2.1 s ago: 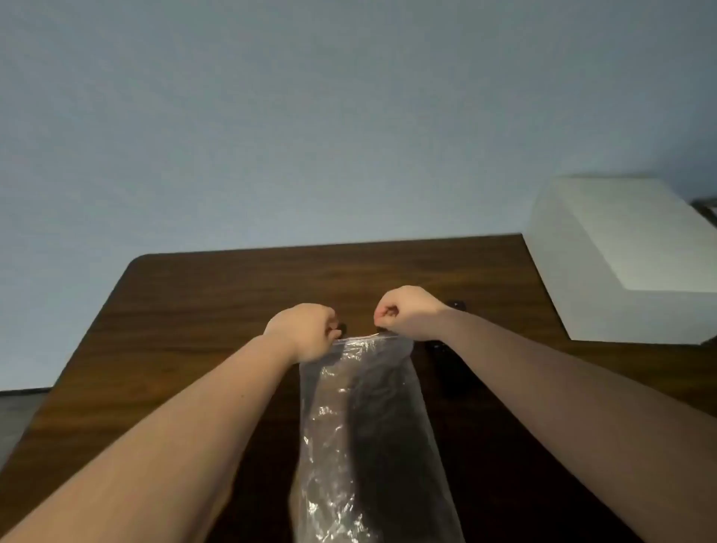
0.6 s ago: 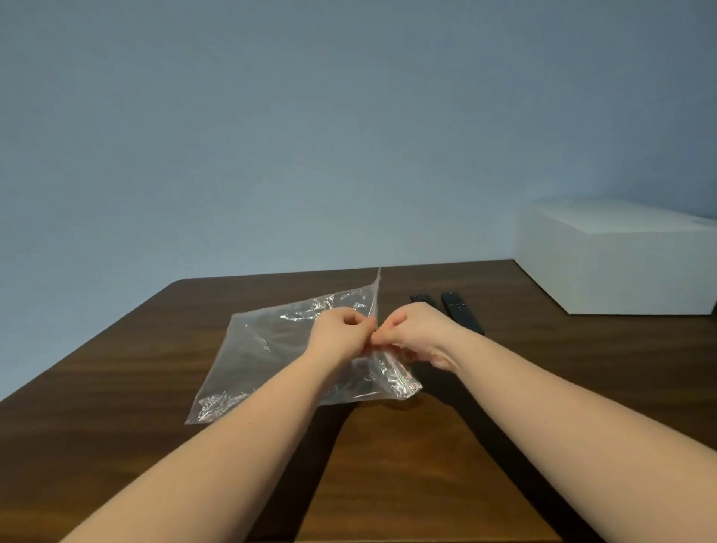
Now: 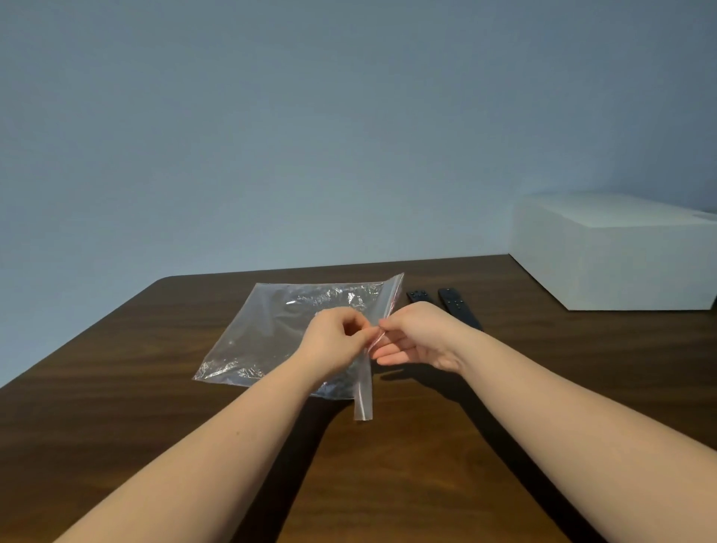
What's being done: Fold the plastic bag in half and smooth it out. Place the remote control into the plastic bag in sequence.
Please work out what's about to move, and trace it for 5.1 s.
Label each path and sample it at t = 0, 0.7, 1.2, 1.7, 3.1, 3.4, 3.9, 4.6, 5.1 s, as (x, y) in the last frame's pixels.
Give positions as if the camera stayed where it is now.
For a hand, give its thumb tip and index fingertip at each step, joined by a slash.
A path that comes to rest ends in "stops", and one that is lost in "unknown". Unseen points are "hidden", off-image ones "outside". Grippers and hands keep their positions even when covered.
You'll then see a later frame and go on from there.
clear plastic zip bag: (300, 336) (317, 348) (314, 339) (329, 334) (345, 324) (341, 326) (336, 317) (335, 321) (321, 322)
black remote control: (425, 302) (425, 302) (425, 302) (425, 302) (426, 310) (424, 314) (390, 285) (366, 333) (344, 345)
left hand: (378, 328)/(375, 335) (394, 325)/(392, 327) (372, 325)/(374, 336) (339, 308)/(355, 317) (332, 333)/(330, 332) (336, 346)/(335, 350) (328, 320)/(326, 325) (347, 322)/(351, 323) (325, 340)/(332, 342)
right hand: (378, 323)/(369, 336) (376, 315)/(380, 331) (373, 312)/(382, 334) (403, 337)/(413, 346) (425, 325)/(440, 318) (434, 319)/(438, 302) (424, 279)/(415, 274) (368, 336)/(386, 329) (365, 361)/(358, 344)

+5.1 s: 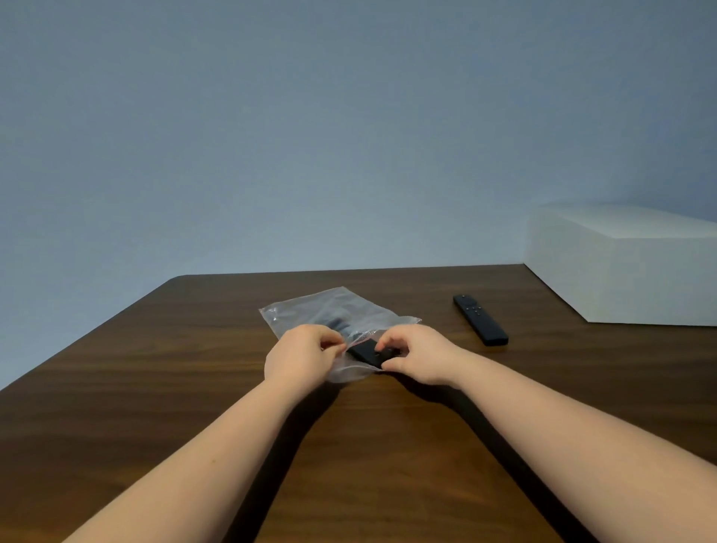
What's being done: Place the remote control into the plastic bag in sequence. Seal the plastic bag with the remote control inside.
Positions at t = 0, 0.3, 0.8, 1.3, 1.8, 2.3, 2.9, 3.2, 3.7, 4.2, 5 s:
black remote control: (361, 348) (342, 333) (332, 321) (330, 319) (330, 319) (330, 319) (330, 319) (330, 319) (330, 319) (330, 319) (349, 325)
black remote control: (481, 319) (481, 319) (481, 319) (481, 319) (472, 317) (416, 308) (383, 328) (363, 323) (346, 312) (346, 309) (374, 324)
left hand: (342, 342)/(349, 345) (339, 344)/(345, 347) (335, 345)/(339, 345) (337, 342)/(339, 348) (332, 337)/(338, 336) (333, 317)/(335, 319) (343, 321)/(344, 324) (337, 324)/(339, 324) (333, 331)/(337, 332) (348, 361)/(348, 337) (333, 341)/(337, 338)
right hand: (382, 365)/(375, 348) (356, 355)/(359, 346) (364, 340)/(356, 337) (432, 327)/(432, 309) (475, 323)/(480, 315) (438, 304)/(432, 294) (389, 332)/(397, 323) (365, 337)/(382, 352) (372, 341)/(365, 325) (415, 311)/(420, 283) (396, 307)/(383, 300)

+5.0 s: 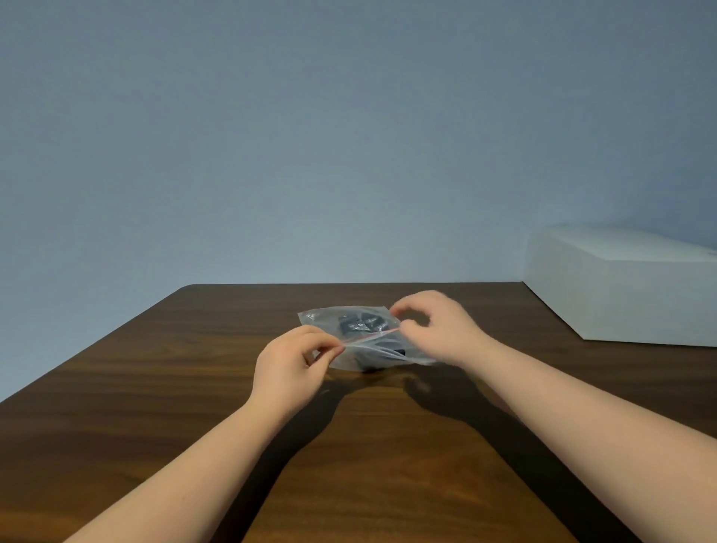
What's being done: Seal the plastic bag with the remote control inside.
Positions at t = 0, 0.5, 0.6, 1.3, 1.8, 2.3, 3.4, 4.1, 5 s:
left hand: (340, 349)/(344, 346) (334, 350)/(336, 346) (335, 350)/(336, 345) (334, 353)/(338, 350) (328, 351)/(333, 348) (330, 344)/(332, 349) (361, 364)/(354, 329) (360, 351)/(359, 344) (367, 349)/(369, 349)
right hand: (400, 319)/(388, 312) (354, 339)/(357, 340) (353, 339)/(355, 339) (338, 346)/(336, 345) (331, 344)/(328, 341) (352, 343)/(346, 344) (401, 355)/(391, 347) (369, 348)/(365, 345) (378, 353)/(377, 353)

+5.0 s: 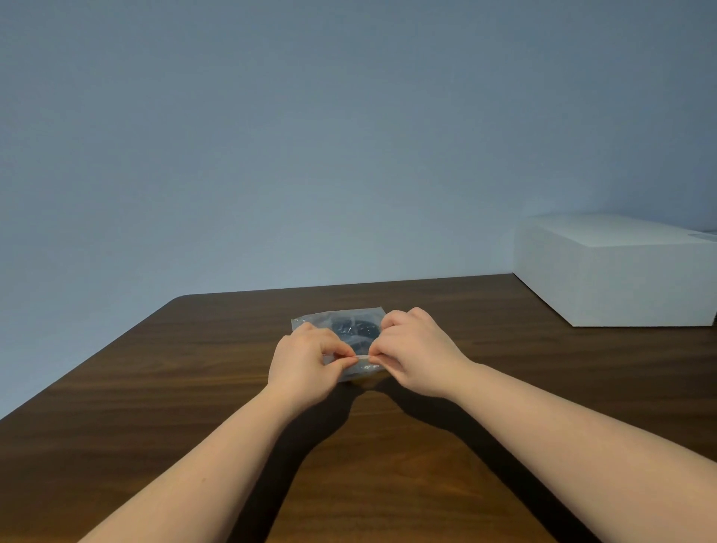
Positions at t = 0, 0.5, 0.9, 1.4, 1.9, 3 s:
clear plastic zip bag: (350, 340) (355, 339) (358, 349) (352, 366) (366, 352) (491, 293)
black remote control: (345, 337) (351, 340) (351, 348) (340, 349) (355, 338) (488, 288)
black remote control: (366, 336) (373, 340) (374, 348) (365, 349) (377, 339) (505, 289)
left hand: (357, 350)/(358, 349) (353, 359)/(354, 357) (349, 379)/(351, 377) (339, 374)/(317, 413) (378, 387)/(356, 341) (516, 314)/(488, 297)
right hand: (367, 353)/(367, 353) (431, 382)/(424, 374) (456, 374)/(448, 369) (399, 360)/(405, 360) (380, 382)/(389, 347) (522, 307)/(522, 299)

